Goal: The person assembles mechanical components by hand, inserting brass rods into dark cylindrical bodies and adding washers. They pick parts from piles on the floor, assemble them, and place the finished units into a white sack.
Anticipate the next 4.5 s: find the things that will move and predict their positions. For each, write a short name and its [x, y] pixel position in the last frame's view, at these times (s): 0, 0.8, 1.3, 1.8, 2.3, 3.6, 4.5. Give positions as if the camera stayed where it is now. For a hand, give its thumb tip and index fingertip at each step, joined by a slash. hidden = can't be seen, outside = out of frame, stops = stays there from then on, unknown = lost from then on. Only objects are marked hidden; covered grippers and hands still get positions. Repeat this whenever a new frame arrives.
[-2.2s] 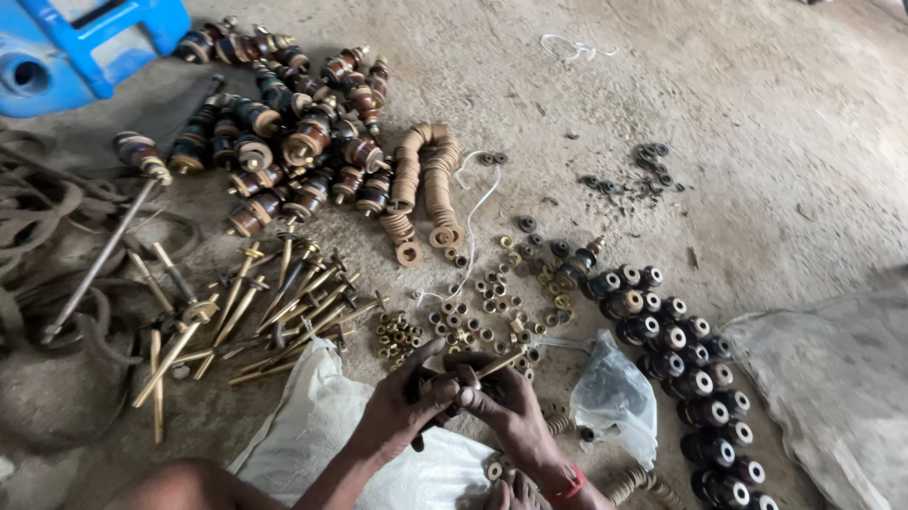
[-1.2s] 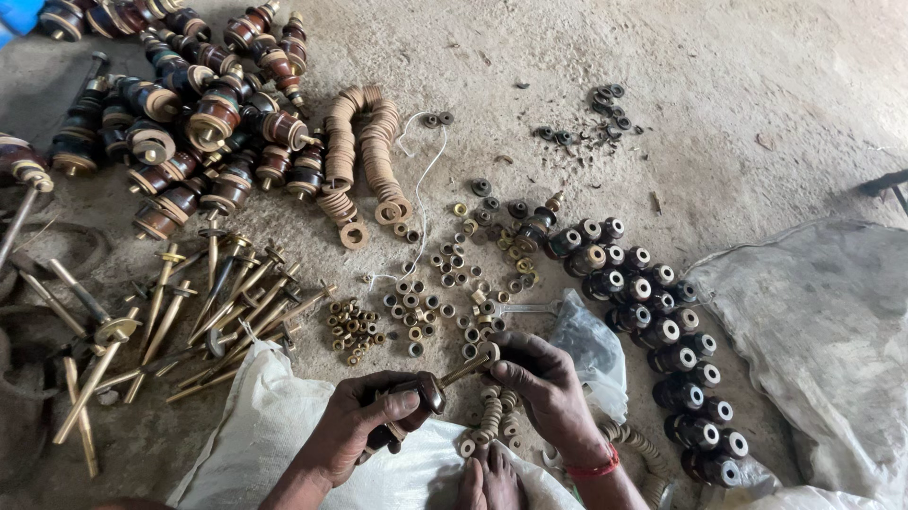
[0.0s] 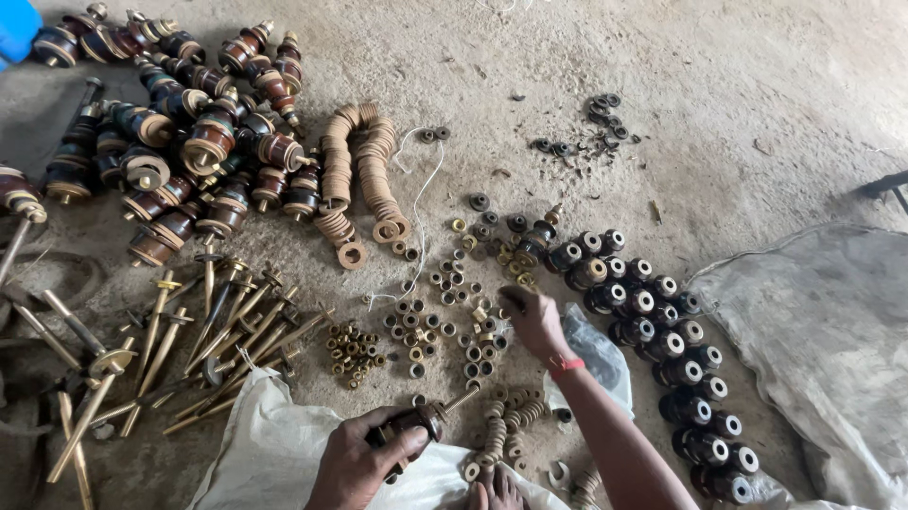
brown insulator assembly on brass rod: [409, 429] [402, 421] [344, 392] [344, 391] [411, 430] [430, 480] [371, 406]
left hand: [418, 434]/[413, 413] [396, 416]/[415, 412] [321, 391]/[343, 365] [327, 384]/[346, 360] [409, 429]/[422, 409] [439, 507]/[440, 470] [366, 402]/[376, 392]
right hand: [502, 307]/[499, 296] [474, 352]/[465, 343] [429, 333]/[418, 329] [531, 407]/[532, 403] [569, 421]/[566, 407] [483, 487]/[476, 460] [439, 322]/[426, 328]

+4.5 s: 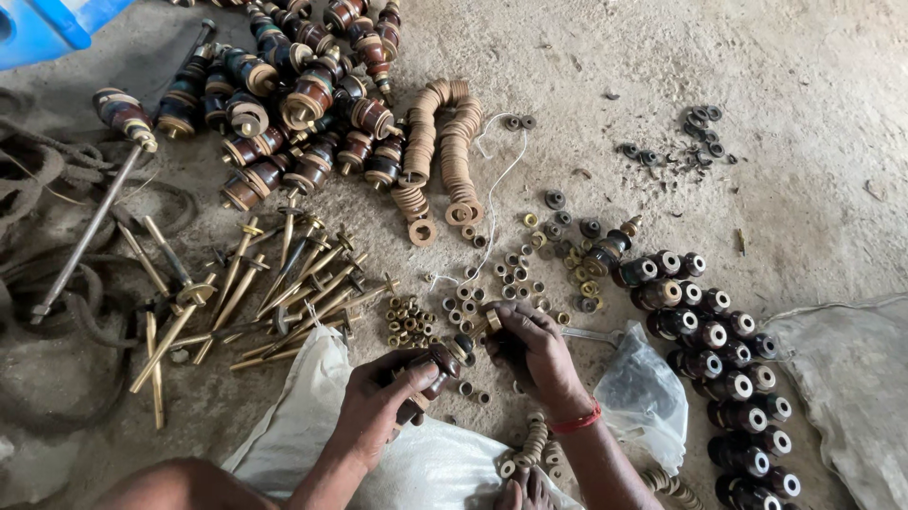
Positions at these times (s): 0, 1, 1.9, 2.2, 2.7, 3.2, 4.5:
brown insulator assembly on brass rod: [430, 374] [411, 365] [420, 363] [454, 386] [450, 398] [454, 404] [467, 417]
brass nut: [492, 320] [460, 299] [500, 329] [532, 353] [531, 379] [536, 389] [520, 403]
left hand: [428, 370]/[435, 362] [399, 352]/[424, 353] [425, 375]/[429, 351] [452, 399]/[455, 377] [452, 414]/[455, 389] [455, 429]/[459, 393] [466, 445]/[469, 407]
right hand: [508, 307]/[493, 310] [463, 310]/[452, 304] [510, 343]/[500, 331] [538, 363]/[524, 343] [543, 385]/[528, 364] [548, 385]/[539, 396] [540, 396]/[531, 396]

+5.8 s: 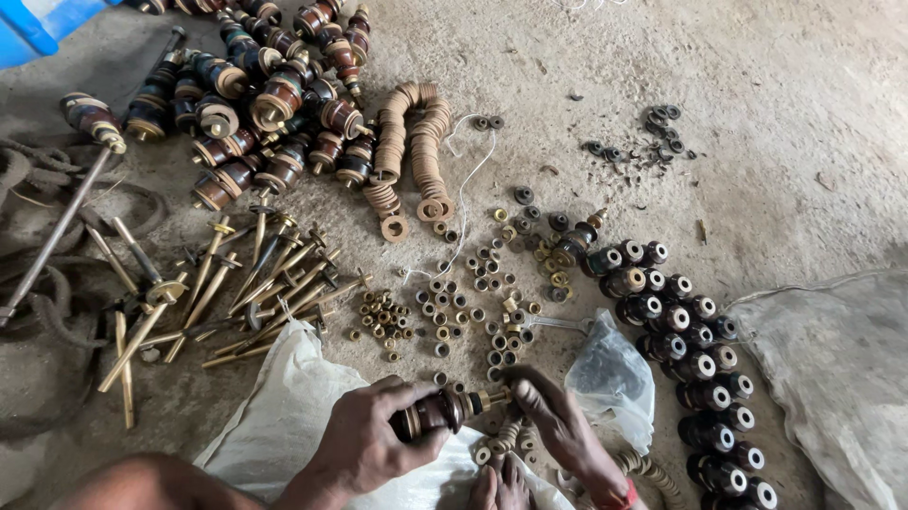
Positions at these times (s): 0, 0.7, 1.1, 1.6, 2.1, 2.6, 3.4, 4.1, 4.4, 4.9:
brown insulator assembly on brass rod: [433, 415] [438, 406] [429, 403] [254, 221] [151, 112] stops
flanged brass rod: [138, 252] [138, 252] [138, 252] [138, 252] [120, 226] [208, 267] [437, 402] [331, 314] [346, 328] [345, 315]
left hand: [453, 436]/[448, 382] [441, 434]/[436, 399] [431, 423]/[429, 394] [246, 213]/[257, 228] [197, 267]/[169, 263] [234, 290]/[226, 306] [404, 400]/[411, 418] [311, 337]/[334, 344] [327, 340]/[345, 354] [329, 326]/[351, 336]
right hand: [522, 376]/[515, 408] [524, 386]/[511, 380] [519, 361]/[508, 350] [491, 365]/[482, 370] [511, 396]/[503, 392] [473, 395]/[464, 393] [529, 371]/[526, 364] [377, 206]/[380, 178] [424, 152]/[430, 160] [444, 169]/[431, 137]

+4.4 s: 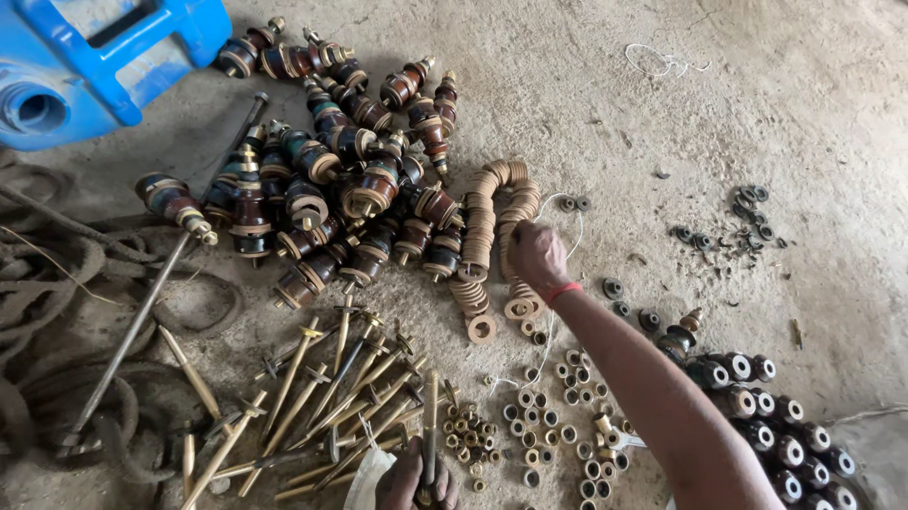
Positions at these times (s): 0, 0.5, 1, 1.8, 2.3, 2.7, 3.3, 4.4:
flanged brass rod: [430, 436] [422, 411] [431, 401] [423, 409] [417, 410] [409, 409] [454, 445] [486, 435]
string of tan washers: [501, 210] [503, 205] [502, 214] [500, 213] [505, 213] [502, 211] [496, 191] [496, 191]
left hand: [407, 448]/[426, 467] [403, 424]/[427, 437] [409, 414]/[435, 410] [401, 415]/[424, 431] [399, 412]/[424, 429] [394, 413]/[416, 418] [428, 446]/[443, 453] outside
right hand: [512, 234]/[516, 241] [522, 245]/[515, 213] [499, 239]/[513, 244] [450, 343]/[452, 311] [484, 270]/[486, 257] [576, 227]/[570, 229] [509, 355]/[522, 352] outside

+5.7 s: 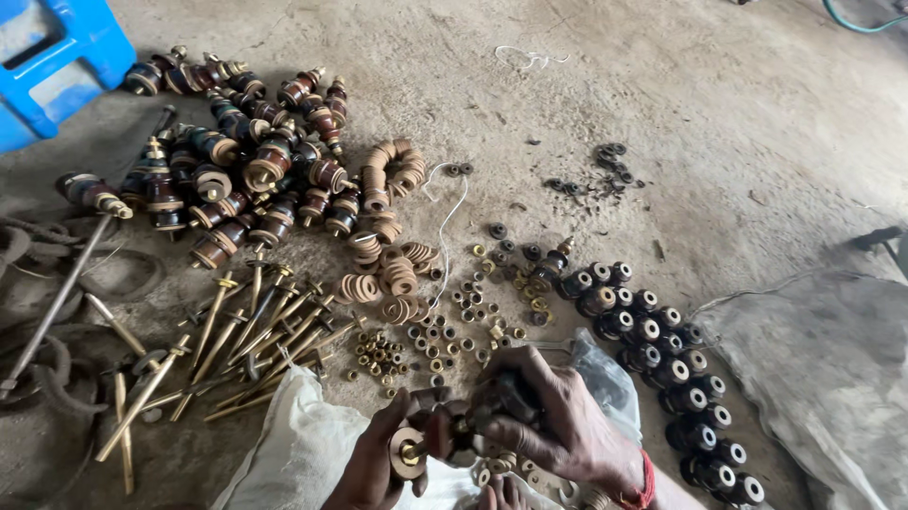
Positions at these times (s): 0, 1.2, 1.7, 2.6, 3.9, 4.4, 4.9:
flanged brass rod: [411, 452] [438, 397] [459, 407] [474, 403] [474, 420] [471, 451] [463, 456]
short brown ceramic insulator: [447, 432] [404, 428] [413, 453] [425, 461] [419, 463] [403, 474] [405, 484]
dark cylindrical ceramic insulator: [508, 401] [513, 376] [565, 362] [461, 416] [453, 435] [445, 458] [445, 464]
tan cork washer: hidden [480, 373] [435, 437] [440, 444] [434, 457] [416, 475] [420, 483]
left hand: [405, 396]/[440, 414] [409, 388]/[429, 384] [415, 397]/[446, 397] [423, 401]/[452, 424] [448, 417]/[448, 424] [444, 449]/[445, 445] [447, 454]/[443, 447]
right hand: [504, 407]/[499, 365] [490, 388]/[473, 342] [600, 327]/[576, 318] [484, 403]/[455, 381] [524, 405]/[519, 405] [519, 458]/[513, 435] [478, 463]/[470, 447]

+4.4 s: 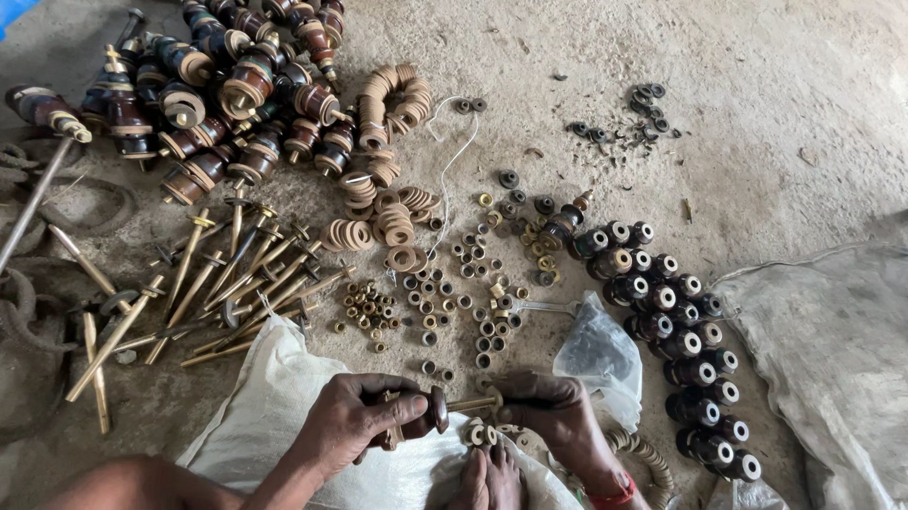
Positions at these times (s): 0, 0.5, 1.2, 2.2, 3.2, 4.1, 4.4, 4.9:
flanged brass rod: [451, 407] [444, 410] [430, 356] [451, 368] [471, 386] [468, 391] [472, 395] [478, 399]
short brown ceramic insulator: [377, 428] [382, 436] [372, 407] [396, 417] [404, 424] stops
dark cylindrical ceramic insulator: [423, 414] [424, 417] [409, 373] [430, 384] [445, 400] [446, 402] stops
tan cork washer: [392, 429] [397, 435] [386, 397] [408, 411] [418, 421] stops
left hand: [421, 405]/[425, 399] [426, 408]/[424, 399] [390, 355]/[394, 364] [418, 373]/[412, 376] [430, 378]/[436, 380] [430, 387]/[435, 387] [433, 389]/[437, 391] [438, 395]/[439, 396]
right hand: [503, 413]/[499, 390] [461, 416]/[453, 400] [546, 287]/[553, 279] [494, 359]/[499, 342] [592, 399]/[601, 399] [599, 404]/[607, 396] [601, 391]/[622, 379] [591, 400]/[607, 390]

